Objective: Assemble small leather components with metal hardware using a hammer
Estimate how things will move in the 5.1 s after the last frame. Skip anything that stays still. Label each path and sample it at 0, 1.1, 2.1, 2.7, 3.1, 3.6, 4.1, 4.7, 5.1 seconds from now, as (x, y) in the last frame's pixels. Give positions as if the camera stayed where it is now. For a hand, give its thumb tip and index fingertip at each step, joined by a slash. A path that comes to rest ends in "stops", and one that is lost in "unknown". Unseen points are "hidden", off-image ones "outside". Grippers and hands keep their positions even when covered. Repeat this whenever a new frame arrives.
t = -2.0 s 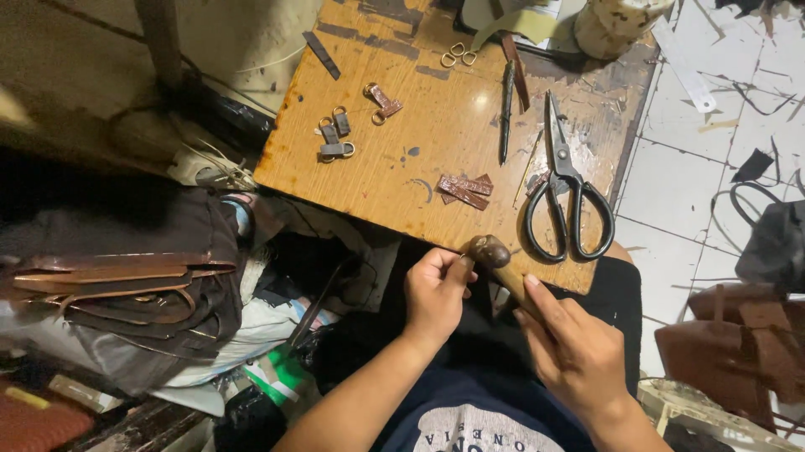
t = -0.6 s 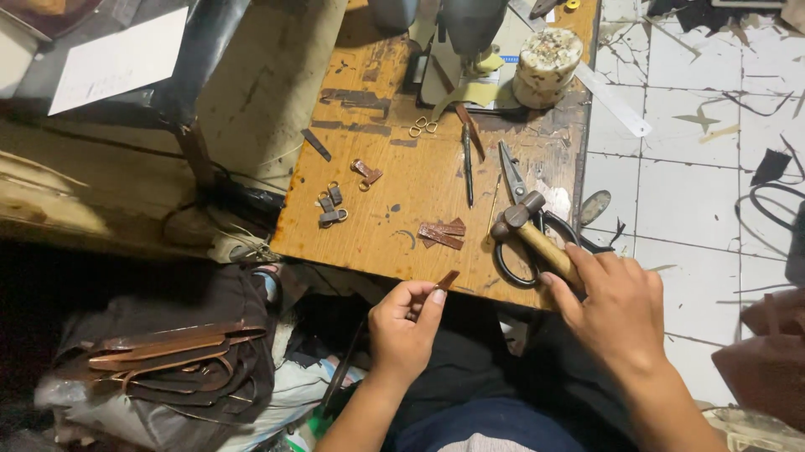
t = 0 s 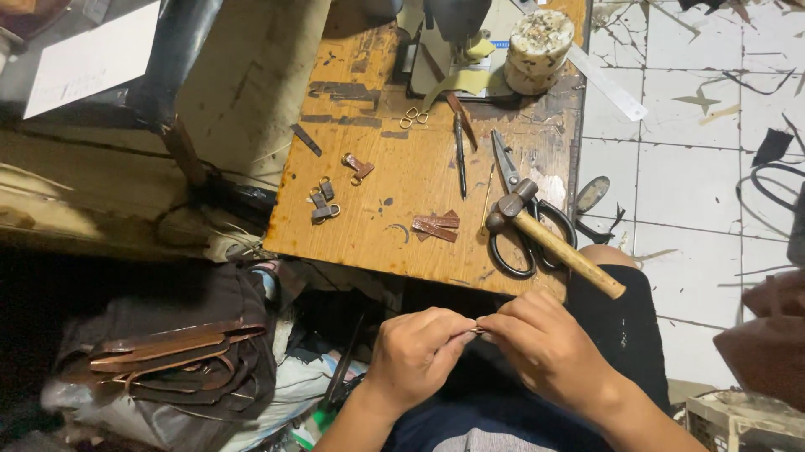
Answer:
folded brown leather tab with ring: (478, 330) (362, 162) stops
small brown leather strip: (435, 231) (435, 231) (431, 237) (496, 289) (532, 283) (531, 282) (548, 285) (490, 303) (491, 312)
left hand: (470, 329)/(471, 327) (377, 185)/(372, 165) (439, 251)/(439, 246) (485, 273)/(492, 253) (406, 122)/(398, 108) (408, 132)/(408, 132) (406, 164)/(409, 159) (471, 308)/(469, 286) (480, 324)/(471, 299)
right hand: (493, 335)/(480, 322) (516, 333)/(517, 332) (498, 306)/(498, 283) (517, 296)/(509, 285) (556, 293)/(553, 275) (556, 293)/(554, 278) (561, 302)/(559, 281) (525, 316)/(524, 307) (525, 321)/(524, 307)

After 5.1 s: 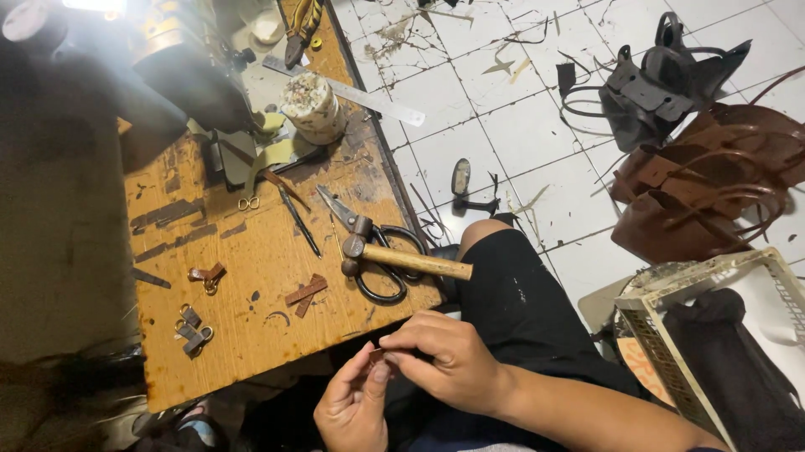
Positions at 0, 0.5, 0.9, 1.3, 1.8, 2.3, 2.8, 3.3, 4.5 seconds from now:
small brown leather strip: (377, 353) (383, 362) (381, 367) (387, 375) (379, 371) (378, 381) (383, 377) (389, 373) (395, 364)
left hand: (384, 365)/(367, 345) (383, 378)/(370, 359) (381, 381)/(367, 362) (391, 387)/(379, 369) (389, 391)/(370, 366) (394, 390)/(362, 357) (397, 385)/(364, 348) (394, 384)/(366, 341) (373, 368)/(379, 360)
right hand: (390, 354)/(382, 343) (388, 359)/(385, 353) (393, 361)/(388, 356) (397, 373)/(391, 372) (412, 369)/(380, 374) (404, 377)/(388, 377) (398, 376)/(386, 365) (403, 367)/(389, 368) (402, 371)/(402, 371)

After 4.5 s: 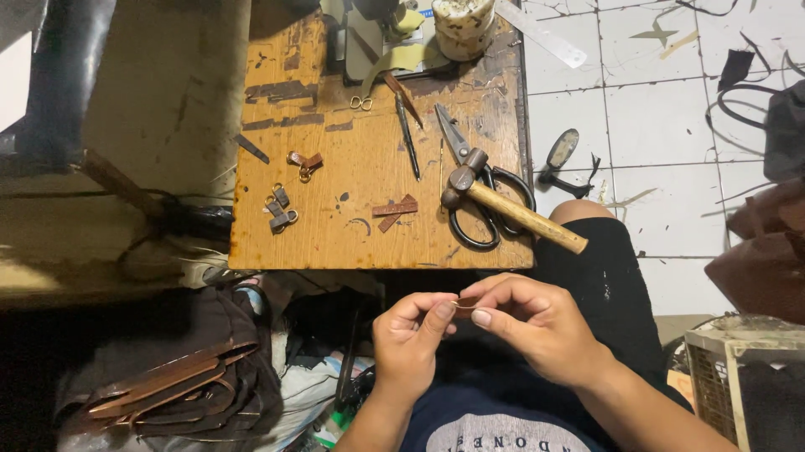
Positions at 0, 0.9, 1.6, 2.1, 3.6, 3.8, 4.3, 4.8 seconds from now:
small brown leather strip: (464, 308) (469, 307) (463, 301) (466, 306) (465, 330) (467, 336) (466, 321) (466, 321)
left hand: (449, 303)/(453, 298) (467, 320)/(463, 306) (453, 309)/(454, 302) (458, 314)/(456, 308) (452, 326)/(460, 328) (453, 333)/(460, 337) (454, 324)/(458, 321) (450, 325)/(452, 321)
right hand: (481, 316)/(480, 316) (484, 319)/(485, 321) (482, 314)/(481, 307) (481, 320)/(475, 301) (480, 336)/(474, 332) (479, 339)/(472, 335) (479, 329)/(475, 323) (473, 333)/(463, 315)

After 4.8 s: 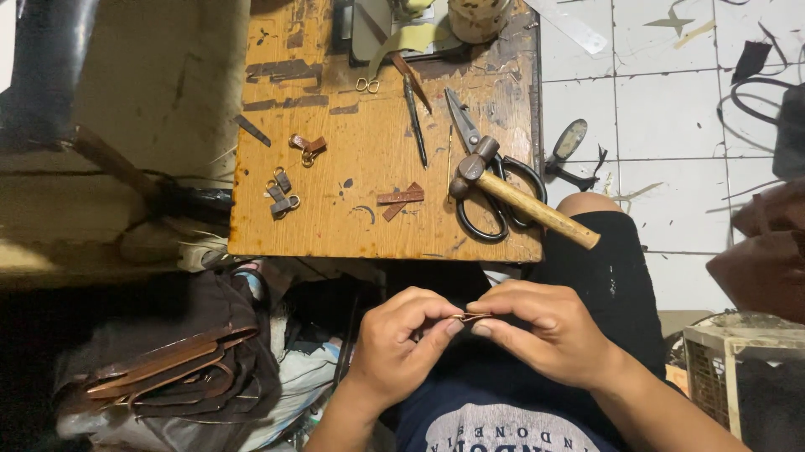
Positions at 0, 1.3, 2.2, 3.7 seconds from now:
wooden-handled hammer: (521, 201) (509, 193) (441, 269) (448, 264)
small brown leather strip: (473, 316) (422, 253) stops
left hand: (457, 321)/(459, 316) (417, 264)/(429, 269) (417, 261)/(425, 277) (418, 263)/(424, 282)
right hand: (480, 328)/(470, 309) (532, 223)/(539, 207) (476, 298)/(465, 268) (478, 295)/(471, 259)

